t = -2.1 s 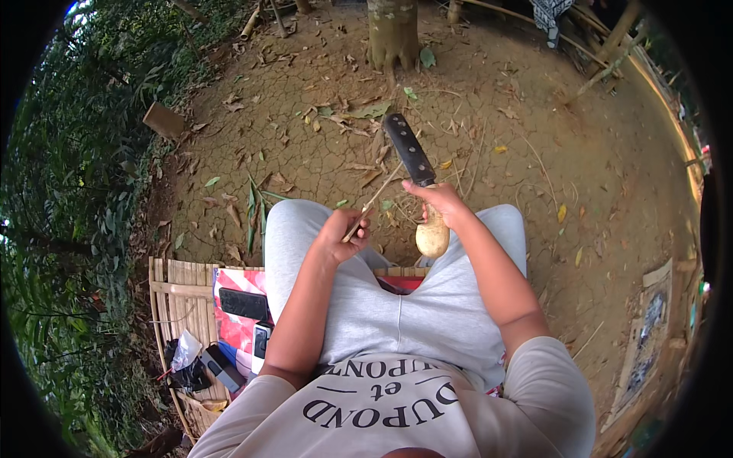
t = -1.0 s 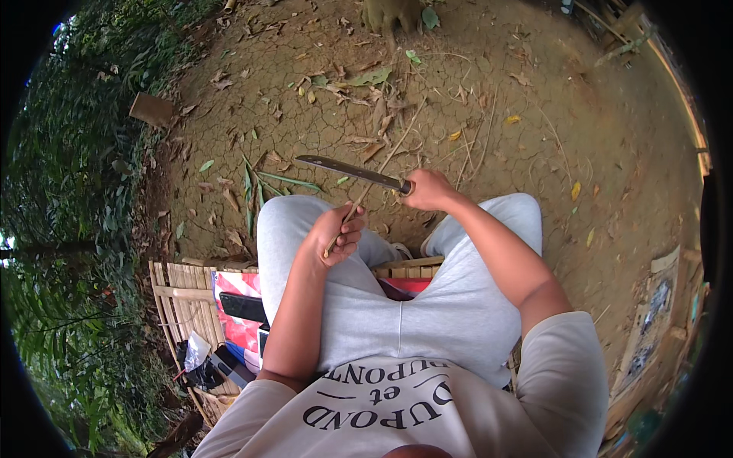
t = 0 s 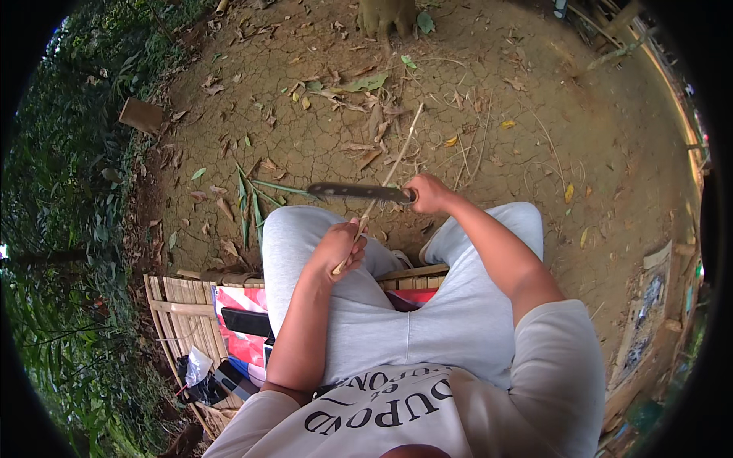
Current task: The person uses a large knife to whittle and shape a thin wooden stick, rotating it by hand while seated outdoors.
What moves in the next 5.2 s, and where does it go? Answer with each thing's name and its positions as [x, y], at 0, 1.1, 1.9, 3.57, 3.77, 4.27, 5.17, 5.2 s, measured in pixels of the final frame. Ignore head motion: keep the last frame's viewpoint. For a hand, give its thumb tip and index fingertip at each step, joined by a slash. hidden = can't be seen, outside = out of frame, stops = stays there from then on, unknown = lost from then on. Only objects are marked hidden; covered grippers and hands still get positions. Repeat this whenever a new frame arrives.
large knife with wooden handle: [378, 192] [394, 187] [390, 190] [438, 147] [438, 169] [436, 148] [421, 166] [418, 163]
thin wooden stick: [384, 184] [386, 181] [380, 177] [377, 170] [377, 188] [375, 219] [393, 189] [388, 190]
left hand: [355, 219]/[366, 231] [352, 224]/[360, 242] [352, 220]/[362, 235] [362, 215]/[367, 215] [368, 215]/[376, 219] [356, 231]/[370, 234] [350, 222]/[357, 230] [350, 221]/[357, 229]
right hand: [416, 200]/[419, 197] [428, 196]/[429, 192] [424, 188]/[424, 185] [437, 172]/[439, 176] [439, 189]/[442, 191] [436, 163]/[442, 174] [422, 171]/[432, 186] [423, 170]/[433, 187]

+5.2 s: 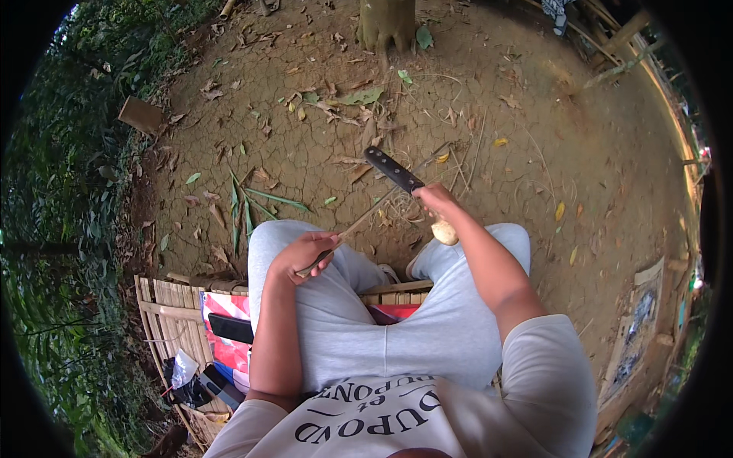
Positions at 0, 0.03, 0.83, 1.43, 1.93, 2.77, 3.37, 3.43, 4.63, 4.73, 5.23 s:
large knife with wooden handle: [407, 182] [404, 179] [393, 175] [387, 179] [391, 175] [391, 176] [375, 188] [387, 185] [376, 189] [371, 194] [361, 198]
thin wooden stick: [376, 206] [371, 207] [351, 213] [349, 214] [346, 215] [350, 215] [353, 228] [354, 224] [352, 228] [353, 227] [344, 232]
left hand: [334, 238]/[340, 246] [333, 237]/[340, 244] [324, 231]/[336, 234] [322, 230]/[331, 235] [317, 230]/[326, 235] [322, 230]/[331, 233] [335, 233]/[335, 241] [336, 234]/[335, 242] [339, 233]/[348, 235] [340, 232]/[351, 234] [338, 230]/[334, 241]
right hand: [408, 188]/[417, 202] [409, 186]/[418, 203] [398, 180]/[420, 193] [396, 179]/[414, 196] [405, 173]/[415, 193] [400, 176]/[412, 193] [393, 189]/[408, 208] [398, 186]/[413, 204] [391, 189]/[405, 213] [389, 193]/[403, 219] [384, 200]/[387, 220]

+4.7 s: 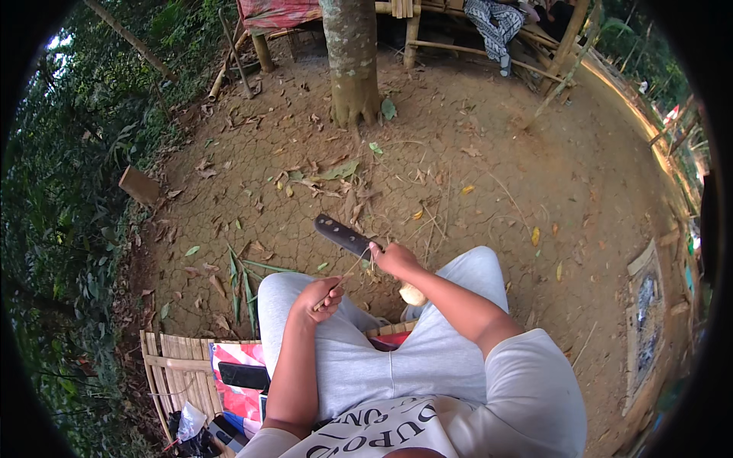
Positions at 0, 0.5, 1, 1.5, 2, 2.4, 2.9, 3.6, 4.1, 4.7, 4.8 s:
large knife with wooden handle: [360, 246] [352, 251] [350, 251] [349, 251] [350, 250] [351, 249] [351, 248] [352, 251] [410, 227] [408, 231] [404, 221]
left hand: [337, 278]/[346, 279] [335, 275]/[333, 284] [332, 273]/[331, 281] [334, 276]/[338, 282] [333, 276]/[344, 277] [334, 275]/[335, 281] [330, 274]/[342, 276] [331, 271]/[332, 276] [330, 273]/[340, 275] [332, 272]/[331, 280] [330, 273]/[330, 280]
right hand: [374, 243]/[389, 264] [371, 250]/[376, 267] [357, 266]/[374, 272] [353, 258]/[379, 274] [354, 257]/[378, 274] [353, 256]/[373, 274] [353, 252]/[359, 271] [352, 247]/[366, 273] [409, 208]/[405, 243] [409, 218]/[408, 248] [406, 216]/[407, 244]

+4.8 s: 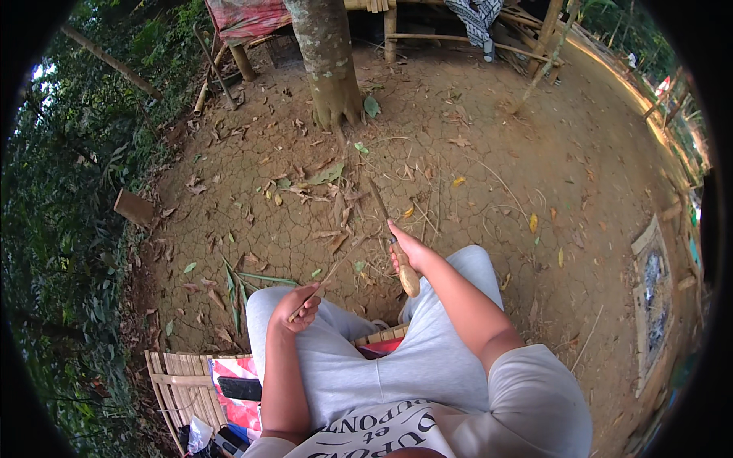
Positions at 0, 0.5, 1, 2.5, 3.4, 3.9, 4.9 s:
large knife with wooden handle: [388, 224] [381, 224] [381, 225] [381, 228] [388, 230] [384, 231] [338, 258]
right hand: [389, 219]/[393, 247] [381, 227]/[385, 247] [380, 228]/[384, 247] [374, 239]/[383, 253] [398, 249]/[404, 210] [381, 243]/[404, 249] [345, 261]/[368, 268]

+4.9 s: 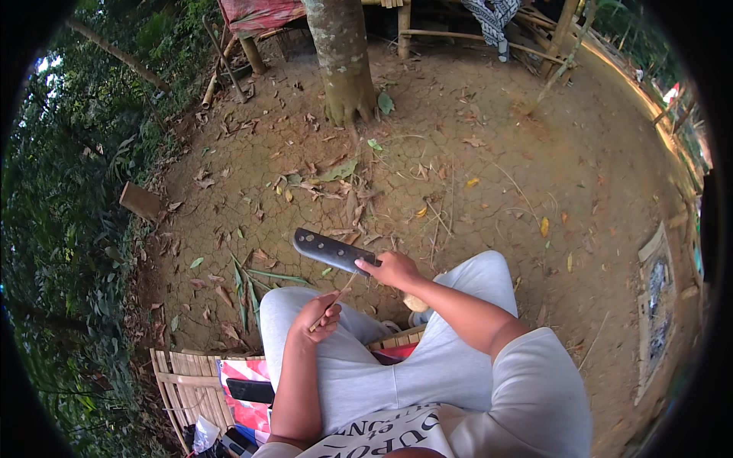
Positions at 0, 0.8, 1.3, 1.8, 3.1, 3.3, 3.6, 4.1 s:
large knife with wooden handle: [354, 260] [361, 256] [382, 241] [390, 240] [397, 222] [389, 226] [392, 227] [382, 238]
thin wooden stick: [341, 292] [339, 291] [352, 285] [360, 283] [376, 279] [372, 282] [369, 277] [350, 277]
left hand: [336, 292]/[333, 301] [333, 290]/[348, 290] [345, 291]/[356, 290] [358, 292]/[354, 293] [363, 285]/[372, 296] [360, 287]/[369, 298] [356, 286]/[364, 293] [340, 285]/[338, 290]
right hand: [361, 264]/[384, 271] [364, 260]/[389, 277] [367, 251]/[378, 264] [371, 249]/[377, 259] [388, 244]/[393, 249] [385, 246]/[394, 250] [386, 243]/[397, 249] [385, 241]/[403, 257]

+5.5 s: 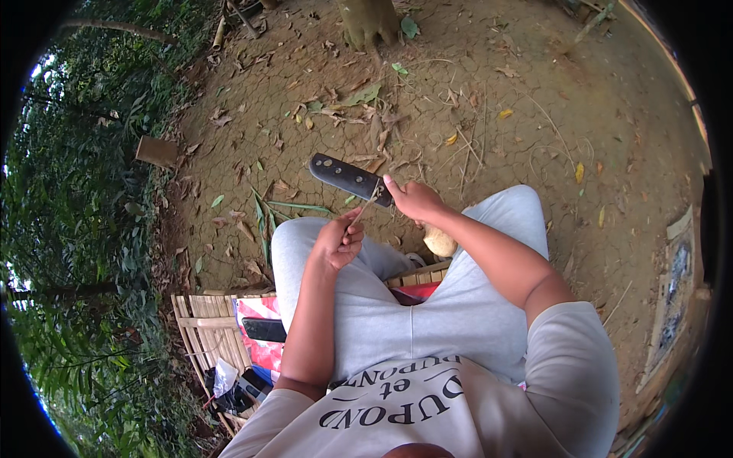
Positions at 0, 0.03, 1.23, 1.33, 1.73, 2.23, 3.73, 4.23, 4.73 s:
large knife with wooden handle: [369, 188] [367, 188] [375, 189] [377, 185] [374, 188] [386, 170] [401, 164] [379, 173] [401, 160]
right hand: [383, 187]/[406, 209] [381, 188]/[407, 212] [383, 190]/[403, 213] [384, 189]/[405, 208] [382, 192]/[402, 211] [388, 167]/[400, 195] [401, 171]/[426, 187] [388, 178]/[413, 191] [404, 162]/[422, 183]

